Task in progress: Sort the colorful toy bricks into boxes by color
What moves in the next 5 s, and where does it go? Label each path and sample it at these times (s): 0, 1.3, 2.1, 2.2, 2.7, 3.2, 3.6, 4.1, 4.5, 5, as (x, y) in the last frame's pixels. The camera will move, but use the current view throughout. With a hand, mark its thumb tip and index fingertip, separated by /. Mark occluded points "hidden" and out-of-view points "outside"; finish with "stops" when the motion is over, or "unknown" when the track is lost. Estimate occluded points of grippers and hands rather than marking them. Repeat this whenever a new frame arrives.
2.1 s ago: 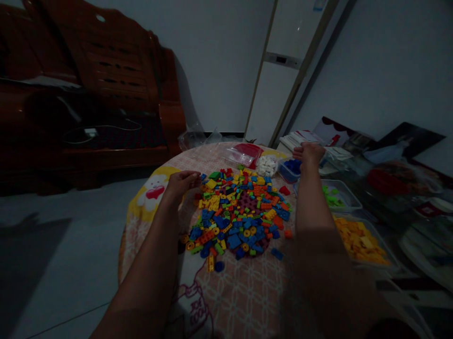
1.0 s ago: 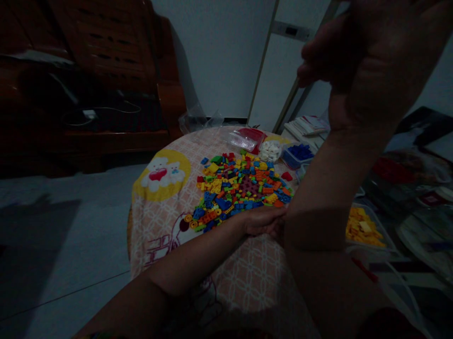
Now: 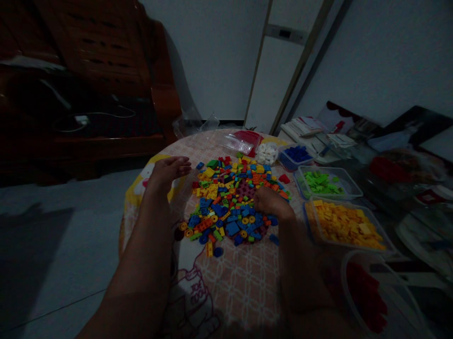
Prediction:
left hand: (187, 160)/(188, 160) (194, 168)/(193, 168) stops
right hand: (259, 206)/(257, 209) (279, 183)/(280, 190) (256, 205)/(252, 204) (254, 215)/(248, 204) (256, 188)/(252, 190) (247, 198)/(249, 200) (251, 194)/(253, 194) (292, 154)/(294, 148) (248, 192)/(240, 188) (249, 179)/(249, 182)

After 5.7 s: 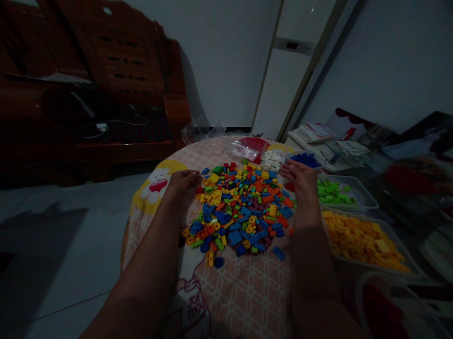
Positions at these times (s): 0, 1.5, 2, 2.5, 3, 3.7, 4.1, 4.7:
right hand: (287, 164)/(288, 161) (249, 202)/(247, 204) (253, 191)/(255, 194) (308, 155)/(314, 154) (293, 158)/(296, 153) (206, 227)/(205, 223) (227, 200)/(229, 203) (293, 162)/(298, 158)

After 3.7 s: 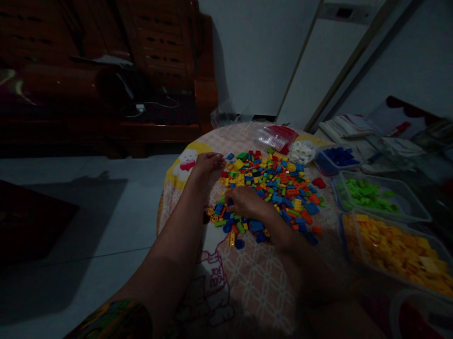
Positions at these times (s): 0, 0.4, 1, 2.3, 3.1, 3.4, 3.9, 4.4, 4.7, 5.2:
dark blue brick: hidden hidden hidden hidden hidden (226, 219) (226, 219) (226, 219) (229, 209) (236, 190)
right hand: (229, 209)/(227, 205) (250, 186)/(252, 190) (328, 155)/(334, 151) (225, 218)/(228, 216) (333, 150)/(341, 148) (292, 156)/(291, 155) (236, 215)/(236, 209) (222, 205)/(215, 202) (222, 210)/(215, 210) (234, 195)/(234, 192)

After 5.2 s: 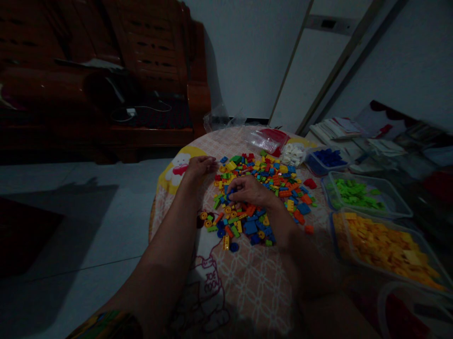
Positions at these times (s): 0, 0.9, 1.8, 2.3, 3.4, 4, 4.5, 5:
dark blue rounded brick: (221, 233) (221, 233) (221, 233) (221, 233) (222, 222) (238, 190) hidden hidden
right hand: (227, 198)/(227, 195) (324, 162)/(329, 165) (253, 181)/(249, 178) (236, 200)/(228, 199) (226, 222)/(222, 223) (237, 190)/(240, 195) (324, 153)/(332, 150) (227, 211)/(225, 212)

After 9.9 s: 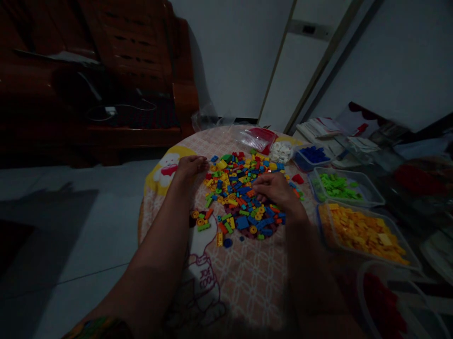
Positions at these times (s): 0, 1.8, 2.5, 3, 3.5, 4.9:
dark blue round piece: (227, 243) (310, 151) hidden hidden hidden hidden
dark blue brick: hidden (294, 226) (289, 213) (295, 182) hidden hidden
right hand: (254, 189)/(253, 190) (311, 145)/(316, 144) (286, 218)/(289, 220) (292, 185)/(292, 183) (316, 154)/(316, 148) (242, 190)/(238, 183)

